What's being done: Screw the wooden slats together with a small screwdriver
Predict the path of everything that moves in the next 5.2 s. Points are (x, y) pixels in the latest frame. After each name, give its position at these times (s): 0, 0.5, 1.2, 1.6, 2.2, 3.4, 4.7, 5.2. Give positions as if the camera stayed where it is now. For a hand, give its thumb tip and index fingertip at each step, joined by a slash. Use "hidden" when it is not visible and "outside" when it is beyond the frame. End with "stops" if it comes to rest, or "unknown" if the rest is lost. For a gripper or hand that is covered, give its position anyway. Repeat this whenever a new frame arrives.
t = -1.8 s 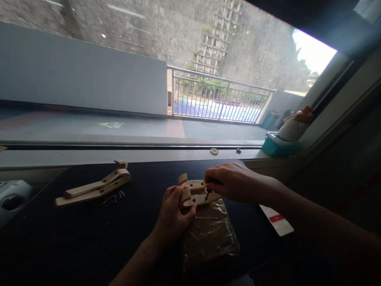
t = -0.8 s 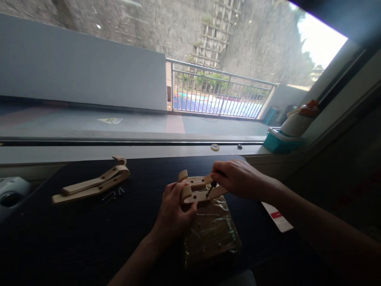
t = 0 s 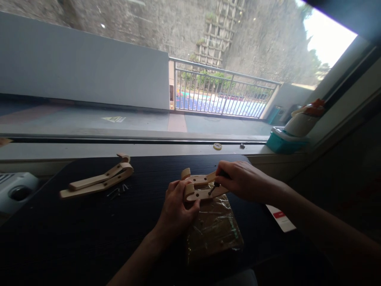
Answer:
right hand: (217, 178)/(218, 180) (220, 185)/(219, 189) (218, 182)/(217, 185) (210, 172)/(218, 176) (215, 180)/(220, 186) (219, 181)/(217, 185) (214, 175)/(222, 178) (214, 174)/(223, 181)

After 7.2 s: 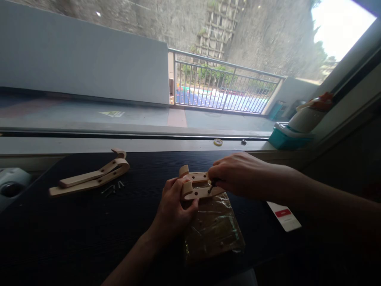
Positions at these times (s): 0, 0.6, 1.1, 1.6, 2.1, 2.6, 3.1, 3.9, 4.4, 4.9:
small black screwdriver: (214, 182) (234, 182) (227, 181) (214, 168) (228, 166) (232, 166) (236, 167) (231, 166) (227, 183) (225, 188)
plastic-wrapped block with two wooden slats attached: (210, 213) (207, 213) (195, 195) (184, 183) (187, 181) (189, 182) (191, 183) (206, 202) (212, 207) (215, 212)
left hand: (194, 198)/(191, 182) (184, 187)/(185, 175) (185, 167)/(187, 160) (172, 178)/(171, 162) (176, 181)/(171, 160) (178, 182)/(169, 162) (182, 185)/(172, 158) (188, 193)/(187, 182) (191, 197)/(196, 187) (200, 205)/(198, 191)
right hand: (221, 184)/(221, 187) (244, 179)/(238, 179) (217, 182)/(210, 184) (220, 174)/(211, 169) (216, 174)/(214, 162) (221, 173)/(215, 166) (223, 172)/(218, 164) (225, 171)/(220, 171) (231, 181)/(224, 187) (234, 188)/(231, 195)

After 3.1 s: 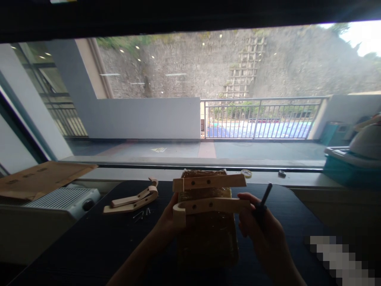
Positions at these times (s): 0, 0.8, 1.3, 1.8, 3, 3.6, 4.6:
small black screwdriver: (262, 203) (259, 203) (250, 224) (247, 232) (240, 228) stops
plastic-wrapped block with two wooden slats attached: (207, 218) (227, 250) (235, 260) (239, 271) (241, 278) stops
left hand: (198, 218)/(192, 188) (205, 230)/(206, 217) (209, 238)/(215, 225) (219, 253)/(218, 231) (221, 251)/(222, 222) stops
right hand: (245, 209)/(239, 198) (250, 209)/(246, 208) (254, 221)/(247, 230) (259, 233)/(257, 244) (244, 224)/(250, 231) (245, 226)/(248, 233) (241, 217)/(251, 226)

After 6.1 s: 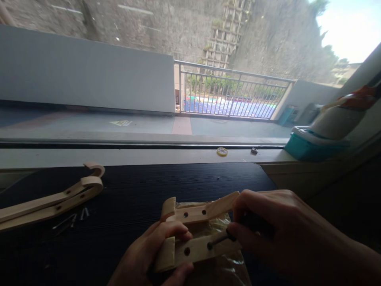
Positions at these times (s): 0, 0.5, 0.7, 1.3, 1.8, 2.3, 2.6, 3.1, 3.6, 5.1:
small black screwdriver: (237, 233) (231, 236) (220, 237) (211, 231) (218, 237) (214, 241) (219, 241) (216, 244) (218, 246) (233, 230)
plastic-wrapped block with two wooden slats attached: (208, 253) (209, 261) (209, 265) (209, 276) outside outside outside outside outside outside
right hand: (235, 224)/(245, 233) (237, 239)/(243, 246) (225, 241)/(233, 249) (209, 223)/(214, 226) (219, 239)/(222, 243) (224, 238)/(229, 245) (219, 234)/(235, 242) (222, 243)/(230, 247) (231, 243)/(223, 245) (226, 218)/(235, 218)

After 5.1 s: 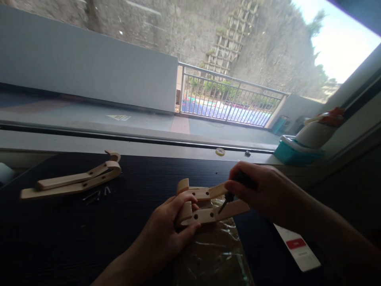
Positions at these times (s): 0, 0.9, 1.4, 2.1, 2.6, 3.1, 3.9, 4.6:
small black screwdriver: (232, 194) (224, 198) (221, 196) (225, 205) (224, 202) (222, 205) (222, 205) (225, 208)
plastic-wrapped block with two wooden slats attached: (212, 238) (211, 224) (212, 225) (211, 235) (211, 243) (211, 242) (213, 244) (213, 251)
right hand: (228, 186)/(233, 189) (224, 193)/(226, 195) (219, 191)/(221, 192) (233, 206)/(230, 212) (226, 205)/(225, 206) (222, 199)/(235, 209) (224, 198)/(237, 207) (230, 203)/(236, 215)

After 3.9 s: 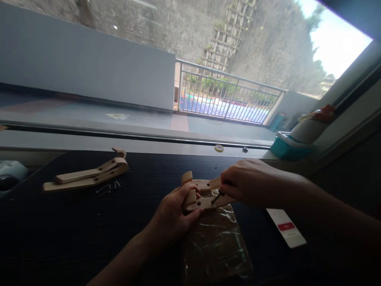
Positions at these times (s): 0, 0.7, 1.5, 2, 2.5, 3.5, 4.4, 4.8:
small black screwdriver: (221, 192) (224, 195) (224, 191) (220, 190) (227, 182) (222, 188) (221, 185) (219, 189)
right hand: (223, 186)/(234, 194) (228, 190)/(233, 200) (225, 189)/(231, 193) (222, 188)/(227, 194) (229, 181)/(235, 187) (227, 188)/(227, 193) (228, 185)/(221, 185) (218, 181)/(224, 185)

